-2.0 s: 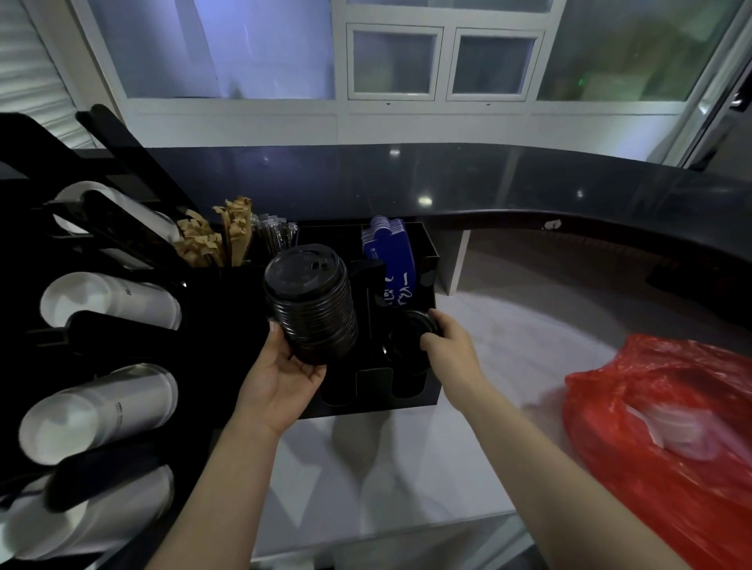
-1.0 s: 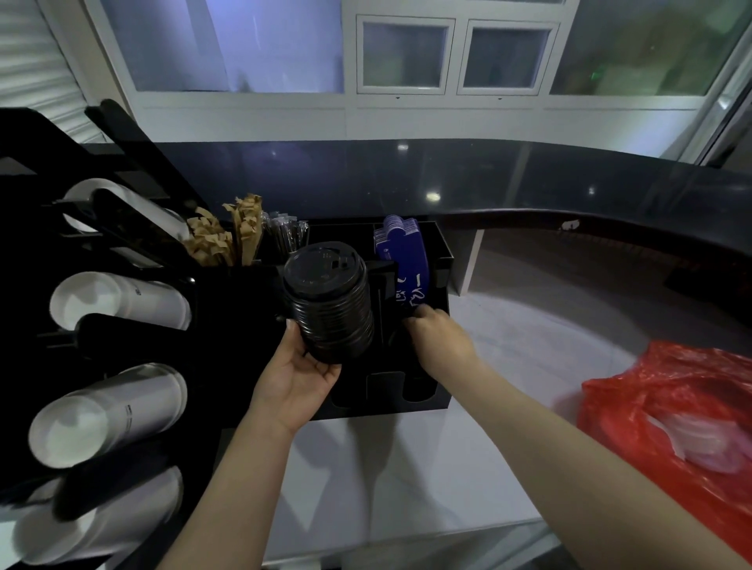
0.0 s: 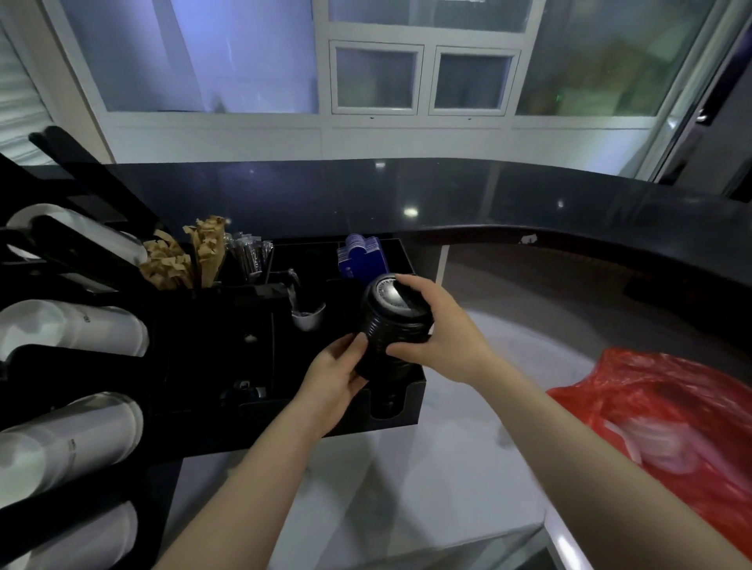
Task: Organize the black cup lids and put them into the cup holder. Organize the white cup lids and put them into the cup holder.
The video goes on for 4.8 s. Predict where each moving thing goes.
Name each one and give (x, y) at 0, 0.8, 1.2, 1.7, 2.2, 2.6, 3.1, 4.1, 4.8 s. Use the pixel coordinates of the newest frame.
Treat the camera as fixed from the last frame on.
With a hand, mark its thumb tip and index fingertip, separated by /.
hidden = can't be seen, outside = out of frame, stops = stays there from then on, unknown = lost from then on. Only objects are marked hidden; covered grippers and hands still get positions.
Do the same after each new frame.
tall stack of black lids: (391, 324) (398, 320) (393, 319) (389, 326) (388, 349) (388, 342) stops
tall stack of white lids: hidden hidden hidden hidden hidden hidden hidden (602, 451) (625, 430)
short stack of white lids: hidden hidden hidden hidden hidden hidden hidden (642, 430) (642, 407)
red plastic bag of lids: (666, 429) (666, 429) (666, 429) (666, 429) (666, 429) (666, 429) (666, 429) (746, 502) (694, 496)
left hand: (363, 335)/(370, 330) (363, 367)/(367, 339) (366, 364)/(369, 348) (356, 362)/(360, 346) (338, 368)/(344, 348) (368, 357)/(371, 309) (483, 368)/(496, 323) (599, 438)/(615, 442) (606, 427)/(624, 411)
right hand: (388, 349)/(396, 276) (393, 350)/(413, 288) (387, 353)/(405, 290) (380, 362)/(396, 298) (390, 381)/(398, 318) (390, 369)/(405, 304) (605, 423)/(589, 405) (672, 454)/(644, 412) (662, 426)/(654, 393)

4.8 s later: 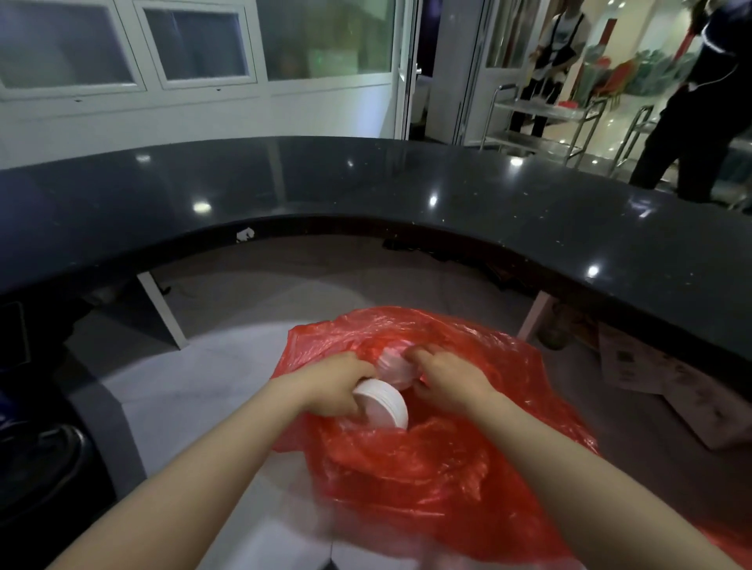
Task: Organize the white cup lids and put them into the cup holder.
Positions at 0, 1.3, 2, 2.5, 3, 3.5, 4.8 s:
tall stack of white lids: (381, 405) (336, 387) (374, 405) (322, 395) (318, 416) (84, 496) hidden
short stack of white lids: (397, 367) (392, 368) (381, 358) hidden hidden hidden hidden
white cup lid: hidden hidden hidden (395, 416) (388, 379) (278, 471) hidden
left hand: (363, 413)/(378, 385) (317, 395)/(329, 357) (369, 409)/(366, 335) (321, 405)/(296, 347) (315, 434)/(284, 369) (95, 508)/outside unknown
right hand: (413, 378)/(404, 348) (400, 378)/(399, 347) (401, 372)/(384, 352) (434, 460)/(437, 455) (414, 372)/(414, 354) (315, 452)/(283, 425) unknown

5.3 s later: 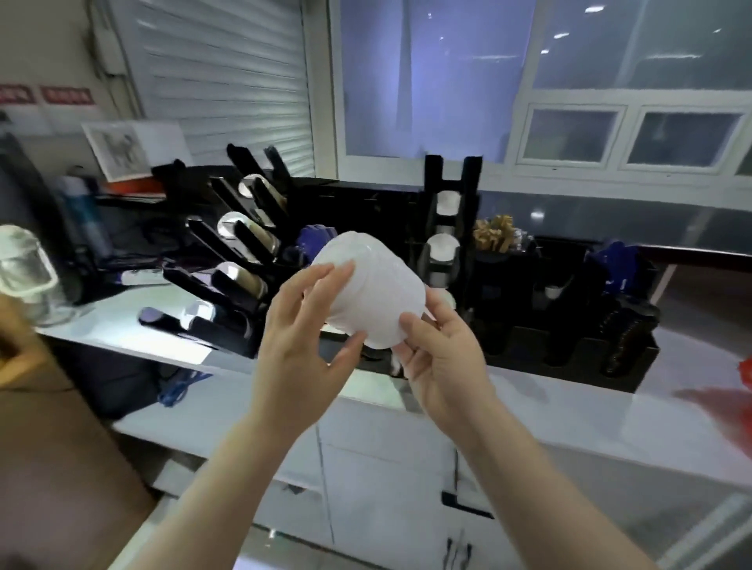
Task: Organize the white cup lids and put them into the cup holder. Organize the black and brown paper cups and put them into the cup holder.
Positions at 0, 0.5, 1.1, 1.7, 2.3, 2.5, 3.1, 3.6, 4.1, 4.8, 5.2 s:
tall stack of white lids: (369, 289) (269, 301) (277, 299) (283, 306) (288, 305) (289, 308) (285, 300) (282, 308) stops
left hand: (361, 328)/(345, 264) (234, 339)/(241, 286) (256, 319)/(278, 286) (271, 323)/(283, 293) (274, 323)/(288, 292) (277, 325)/(292, 295) (276, 325)/(281, 289) (269, 392)/(292, 355) (417, 547)/(467, 509) unknown
right hand: (397, 316)/(401, 281) (282, 321)/(284, 303) (270, 326)/(272, 314) (273, 328)/(270, 321) (282, 345)/(282, 329) (283, 346)/(281, 334) (309, 332)/(302, 329) (293, 381)/(306, 363) outside/(473, 536) unknown

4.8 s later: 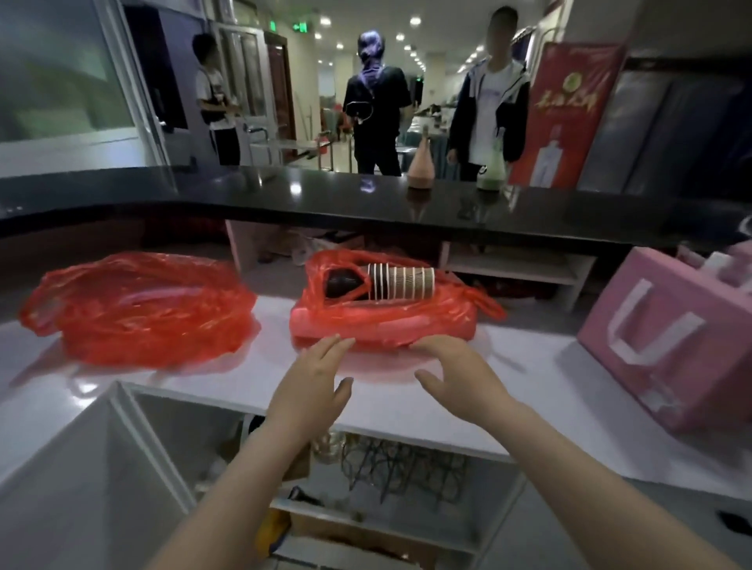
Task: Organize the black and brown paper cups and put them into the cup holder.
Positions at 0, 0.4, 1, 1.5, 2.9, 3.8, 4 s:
stack of black rippled cups: (355, 282) (375, 280) (362, 290) (381, 264) (109, 369) hidden hidden
stack of brown ribbed cups: (410, 283) (404, 279) (416, 282) (429, 271) (240, 319) hidden hidden
red plastic bag of cups: (385, 308) (385, 308) (379, 311) (380, 309) (404, 293) hidden hidden
left hand: (349, 374)/(350, 332) (372, 274)/(380, 253) (341, 292)/(341, 263) (327, 293)/(332, 270) (75, 381)/(51, 376) unknown
right hand: (417, 370)/(410, 343) (411, 278)/(410, 262) (374, 299)/(373, 260) (389, 279)/(401, 245) (252, 358)/(228, 292) unknown

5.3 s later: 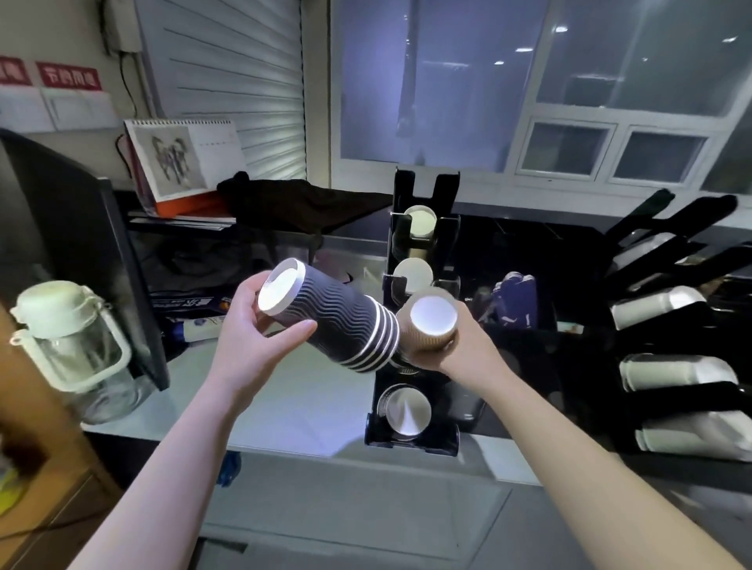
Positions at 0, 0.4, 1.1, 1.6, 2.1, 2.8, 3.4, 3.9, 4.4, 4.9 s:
stack of black rippled cups: (330, 316) (333, 328) (380, 360) (413, 406) (415, 412) hidden hidden hidden hidden hidden
left hand: (313, 326)/(285, 272) (316, 342)/(295, 280) (370, 393)/(370, 300) (403, 429)/(417, 367) (419, 429)/(414, 363) outside outside unknown
right hand: (404, 356)/(428, 301) (408, 336)/(417, 295) (459, 335)/(464, 306) (468, 362)/(468, 345) (495, 410)/(494, 383) outside unknown

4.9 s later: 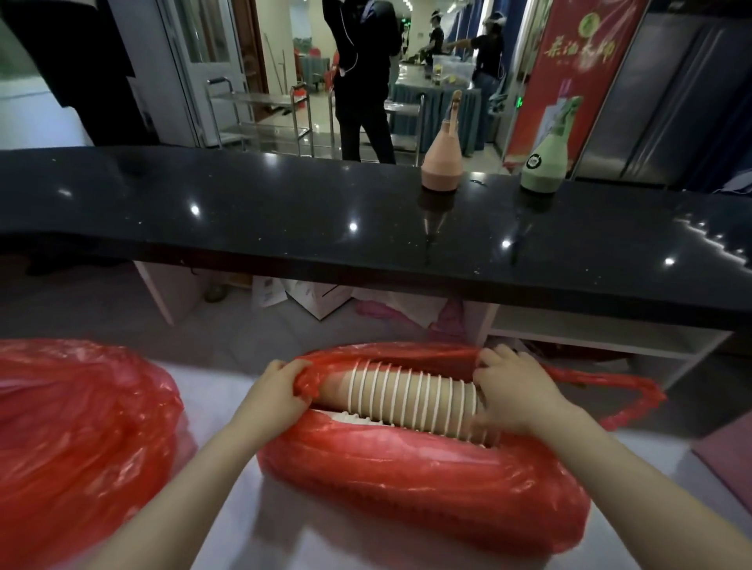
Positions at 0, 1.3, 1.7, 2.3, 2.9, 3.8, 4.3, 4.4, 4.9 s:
tall stack of tan paper cups: (394, 396) (385, 330) (268, 315) (275, 347) (197, 333) outside outside outside (78, 425)
short stack of tan paper cups: hidden hidden (402, 413) (409, 399) (400, 347) (243, 380) (45, 516) (80, 527) (272, 408)
small stack of brown paper cups: hidden hidden hidden hidden hidden hidden (343, 509) (343, 509) (371, 392)
red plastic bag of cups: (423, 458) (417, 438) (423, 445) stops
left hand: (307, 390)/(314, 363) (303, 391)/(310, 339) (291, 332)/(289, 314) (290, 358)/(274, 334) (204, 334)/(210, 320) outside/(14, 363) outside outside (47, 443)/(79, 417)
right hand: (462, 418)/(467, 377) (414, 387)/(409, 306) (325, 390)/(319, 286) (436, 412)/(420, 362) (425, 396)/(413, 324) (257, 428)/(246, 311) (116, 519)/(138, 346) (137, 527)/(169, 355) (386, 393)/(370, 350)

